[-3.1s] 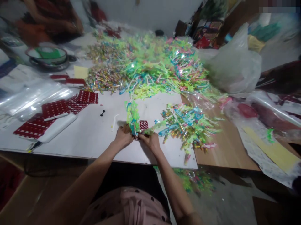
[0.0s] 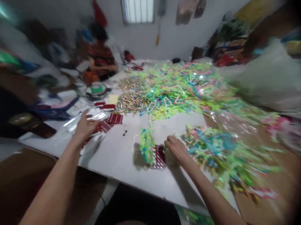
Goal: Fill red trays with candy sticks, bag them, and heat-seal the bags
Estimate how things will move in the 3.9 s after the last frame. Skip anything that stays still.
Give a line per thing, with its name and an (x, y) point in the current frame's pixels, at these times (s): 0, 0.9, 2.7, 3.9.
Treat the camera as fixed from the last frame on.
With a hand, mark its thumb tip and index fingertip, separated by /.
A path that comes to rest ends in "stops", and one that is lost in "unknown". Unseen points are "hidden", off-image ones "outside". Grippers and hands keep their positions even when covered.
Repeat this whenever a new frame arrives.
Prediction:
left hand: (84, 117)/(70, 108) (160, 128)/(158, 130) (169, 136)/(163, 130) (163, 132)/(161, 133)
right hand: (171, 147)/(168, 147) (161, 150)/(160, 151) (158, 156)/(157, 152) (174, 159)/(170, 158)

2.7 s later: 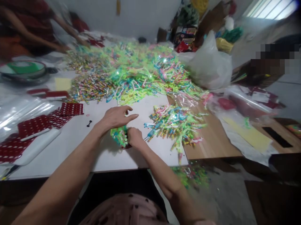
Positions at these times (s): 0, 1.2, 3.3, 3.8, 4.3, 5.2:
left hand: (137, 116)/(133, 111) (131, 113)/(130, 115) unknown
right hand: (131, 137)/(129, 134) (145, 136)/(142, 136) unknown

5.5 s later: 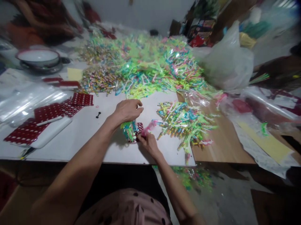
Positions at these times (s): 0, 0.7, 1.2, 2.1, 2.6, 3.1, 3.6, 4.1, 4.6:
pink candy stick: (149, 128) (133, 132) (133, 132) hidden hidden hidden hidden hidden hidden
green candy stick: hidden hidden hidden hidden hidden hidden hidden (158, 107) (156, 116)
right hand: (140, 136)/(140, 139) (168, 123)/(165, 123) (154, 135)/(152, 133) (140, 139)/(138, 139) (150, 123)/(150, 118) (141, 124)/(138, 124) (158, 122)/(154, 120) (151, 115)/(149, 114) (150, 129)/(152, 128)

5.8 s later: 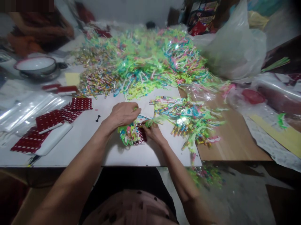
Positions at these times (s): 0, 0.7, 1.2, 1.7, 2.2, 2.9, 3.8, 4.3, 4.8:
blue candy stick: (144, 117) (147, 119) (148, 127) hidden hidden hidden hidden hidden hidden
yellow-green candy stick: hidden hidden hidden (158, 102) (154, 125) hidden hidden hidden hidden
pink candy stick: hidden hidden hidden (157, 100) (157, 100) (157, 100) (150, 135) (137, 132) (137, 132)
left hand: (139, 109)/(137, 113) (139, 109)/(138, 111) (140, 109)/(141, 107) (142, 112)/(142, 110) (141, 113)/(144, 108) (149, 116)/(138, 119) (142, 113)/(140, 116) stops
right hand: (144, 126)/(143, 126) (154, 121)/(155, 123) (142, 131)/(142, 131) (154, 113)/(154, 110) (147, 131)/(150, 134) (143, 134)/(141, 133) (146, 137)/(143, 138) (155, 111)/(152, 110) (160, 121)/(161, 119)

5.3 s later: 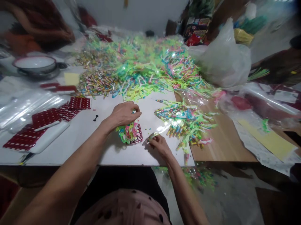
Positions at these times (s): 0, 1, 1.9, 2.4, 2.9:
blue candy stick: hidden hidden (158, 109) (151, 118) (151, 118)
left hand: (140, 112)/(138, 114) (139, 112)/(138, 114) (140, 108)/(137, 105) (136, 100)/(134, 100) (152, 189)/(154, 192)
right hand: (148, 139)/(149, 140) (145, 137)/(142, 135) (157, 116)/(154, 116) (147, 133)/(145, 132) (141, 121)/(139, 121)

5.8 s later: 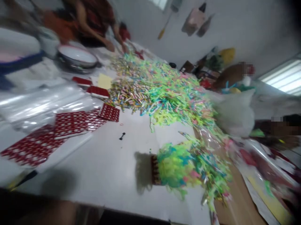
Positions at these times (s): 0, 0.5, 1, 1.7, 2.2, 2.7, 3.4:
green candy stick: hidden (192, 135) (172, 143) (183, 161) hidden hidden hidden

